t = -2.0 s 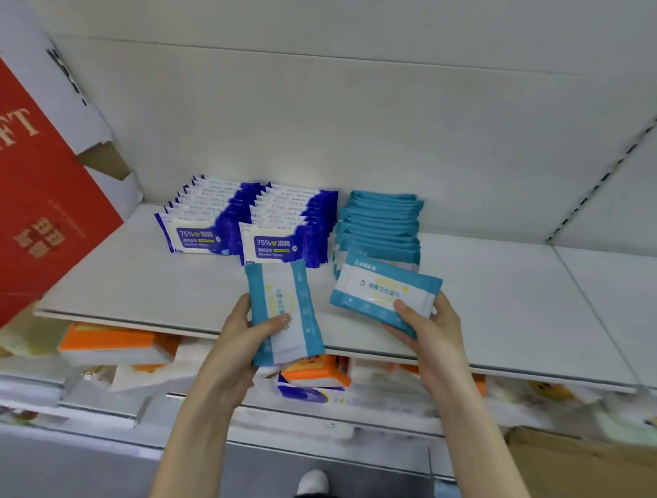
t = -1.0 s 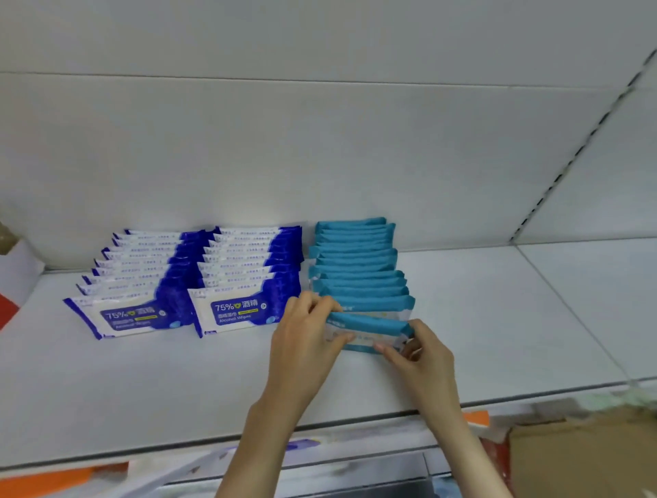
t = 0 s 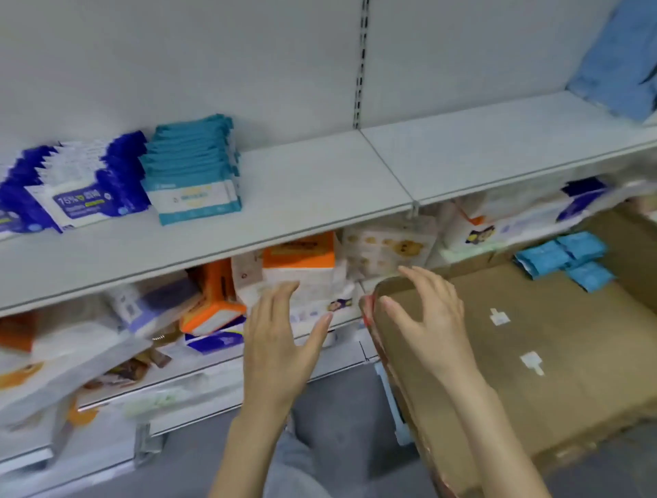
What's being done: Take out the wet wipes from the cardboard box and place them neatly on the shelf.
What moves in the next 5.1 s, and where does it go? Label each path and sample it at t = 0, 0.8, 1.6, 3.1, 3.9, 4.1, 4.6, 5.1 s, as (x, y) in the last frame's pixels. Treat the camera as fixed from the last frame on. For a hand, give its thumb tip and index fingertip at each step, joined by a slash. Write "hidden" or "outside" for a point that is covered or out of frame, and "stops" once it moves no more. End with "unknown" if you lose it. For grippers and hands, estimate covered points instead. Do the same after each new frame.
teal wet wipes pack: (591, 275) (591, 275) (591, 275) (623, 282) outside outside outside (573, 466)
teal wet wipes pack: (582, 244) (582, 244) (582, 244) (590, 248) outside outside outside outside
left hand: (326, 313)/(300, 283) outside/(645, 338) (614, 278)/(590, 276) (590, 250)/(575, 247) outside outside outside outside/(523, 449)
right hand: (383, 297)/(396, 267) outside (648, 281)/(642, 274) (627, 286)/(623, 283) outside outside outside (545, 431)/(505, 427)

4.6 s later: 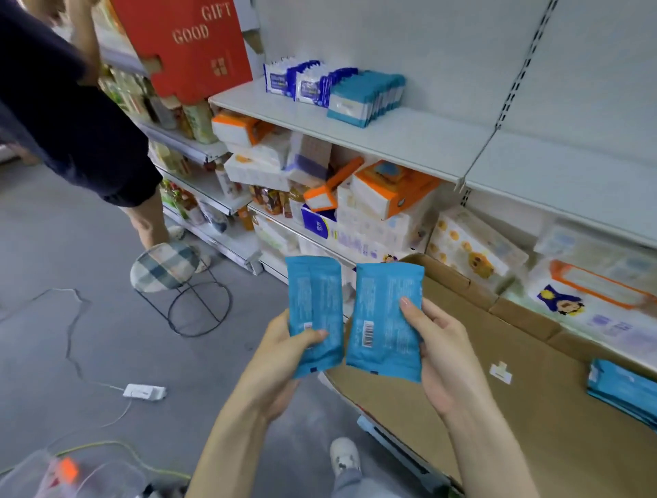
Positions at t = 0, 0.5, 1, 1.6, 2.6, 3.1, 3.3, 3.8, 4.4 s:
teal wet wipes pack: (386, 320) (329, 240) (231, 191) (223, 172) (401, 104) (419, 96) (423, 94) (405, 34) (405, 34)
teal wet wipes pack: (315, 313) (303, 240) (196, 183) (169, 161) (340, 104) (351, 79) (349, 71) (376, 56) (423, 92)
left hand: (326, 334)/(332, 312) (313, 248)/(320, 218) (215, 188)/(233, 180) (183, 140)/(207, 157) (339, 103)/(343, 101) (346, 79)/(348, 79) (343, 73)/(346, 72) (371, 64)/(373, 57) (380, 87)/(382, 84)
right hand: (401, 301)/(388, 290) (338, 232)/(327, 219) (233, 192)/(260, 175) (235, 173)/(244, 171) (406, 114)/(416, 117) (429, 103)/(432, 94) (434, 97)/(442, 93) (387, 58)/(397, 67) (433, 98)/(440, 88)

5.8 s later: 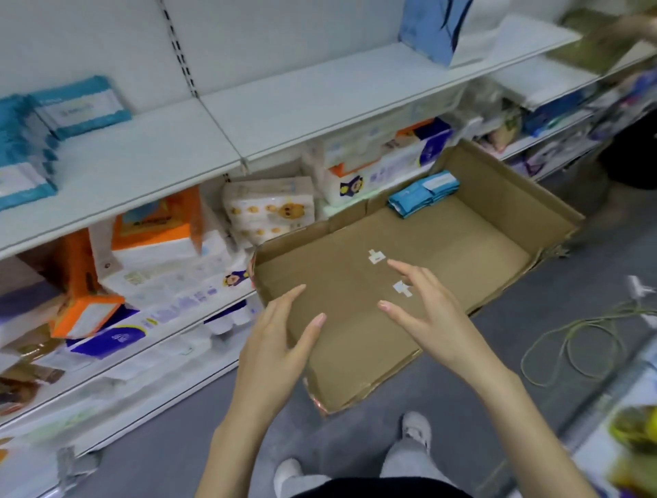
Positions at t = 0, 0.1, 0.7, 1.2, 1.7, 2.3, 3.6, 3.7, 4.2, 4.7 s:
teal wet wipes pack: (439, 183) (439, 183) (439, 183) (439, 183) (431, 187) (462, 183) (564, 314) (517, 322) (223, 410) (175, 271)
teal wet wipes pack: (410, 197) (410, 197) (410, 197) (410, 197) (411, 196) (427, 201) (496, 388) (451, 411) outside (27, 379)
left hand: (324, 317)/(311, 282) (369, 300)/(353, 275) (451, 256)/(434, 246) (410, 196)/(396, 197) (413, 200)/(398, 190) (430, 192)/(426, 194) (485, 373)/(468, 355) (433, 415)/(424, 391) outside outside
right hand: (379, 302)/(385, 259) (427, 292)/(428, 255) (527, 223)/(518, 205) (454, 186)/(450, 182) (433, 186)/(428, 176) (459, 182)/(456, 182) (597, 315)/(550, 308) (541, 318)/(506, 315) (223, 428)/(211, 392) (172, 274)/(174, 261)

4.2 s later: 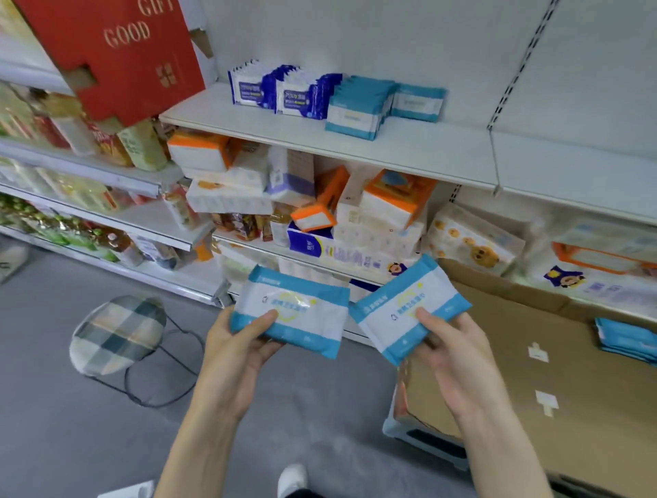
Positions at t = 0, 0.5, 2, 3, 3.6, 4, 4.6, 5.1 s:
teal wet wipes pack: (411, 309) (423, 222) (418, 115) (418, 115) hidden hidden hidden hidden
teal wet wipes pack: (291, 311) (328, 218) (382, 101) (423, 106) (420, 112) stops
left hand: (272, 315)/(266, 297) (313, 212)/(314, 205) (372, 96)/(368, 83) (419, 96)/(422, 72) (410, 208)/(404, 187) (451, 315)/(450, 286) (604, 450)/(609, 424) outside
right hand: (417, 312)/(420, 291) (427, 220)/(432, 215) (416, 98)/(412, 95) (426, 117)/(443, 112) (441, 220)/(456, 202) (510, 344)/(529, 313) outside outside

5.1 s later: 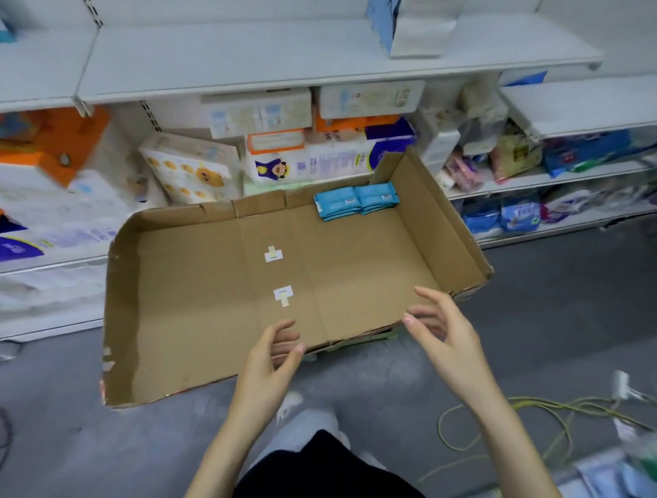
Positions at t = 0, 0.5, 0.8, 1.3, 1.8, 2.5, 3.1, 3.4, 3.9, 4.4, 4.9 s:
teal wet wipes pack: (377, 194) (377, 194) (377, 194) (378, 187) (388, 193) (406, 256) (335, 415) (211, 418) outside outside outside
teal wet wipes pack: (337, 201) (337, 201) (337, 201) (339, 197) (340, 196) (347, 270) (199, 426) (121, 467) outside outside outside
left hand: (301, 347)/(300, 323) (320, 248)/(316, 240) (331, 204)/(322, 204) (345, 194)/(319, 198) (342, 197)/(340, 193) (349, 265)/(342, 252) (209, 419)/(167, 441) (142, 471)/(94, 442) outside outside outside
right hand: (402, 320)/(409, 290) (399, 240)/(400, 236) (388, 205)/(388, 205) (382, 190)/(382, 196) (387, 197)/(387, 195) (407, 243)/(400, 251) (341, 403)/(310, 376) (214, 404)/(196, 381) outside outside outside

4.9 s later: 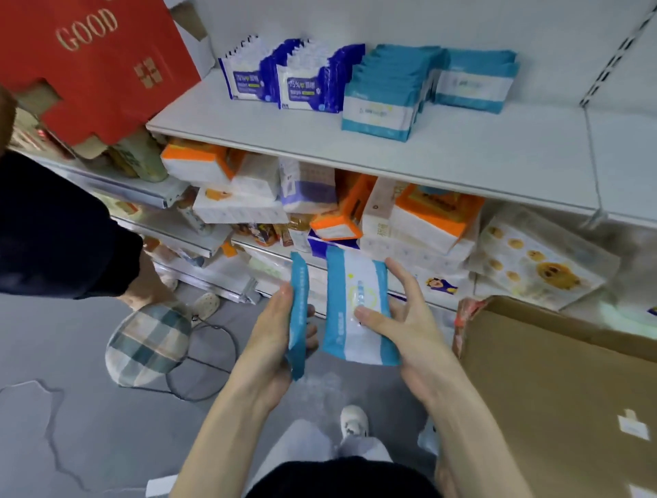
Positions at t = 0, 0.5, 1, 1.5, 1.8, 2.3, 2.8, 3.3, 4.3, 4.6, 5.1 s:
teal wet wipes pack: (361, 306) (385, 180) (426, 130) (484, 90) (474, 72) (498, 22) hidden hidden hidden hidden hidden
teal wet wipes pack: (299, 315) (320, 190) (344, 154) (369, 114) (375, 91) (474, 46) (477, 89) (468, 92) (468, 92) hidden hidden
left hand: (290, 278)/(314, 295) (315, 182)/(307, 161) (343, 142)/(341, 134) (367, 106)/(373, 98) (375, 85)/(380, 80) (483, 51)/(482, 37) (454, 94)/(472, 61) (468, 103)/(467, 73) (576, 466)/(578, 430) outside outside
right hand: (349, 317)/(377, 261) (387, 204)/(426, 175) (445, 170)/(461, 166) (488, 125)/(509, 113) (482, 95)/(498, 104) (536, 68)/(525, 68) (486, 103)/(501, 96) (500, 134)/(525, 115) outside outside outside

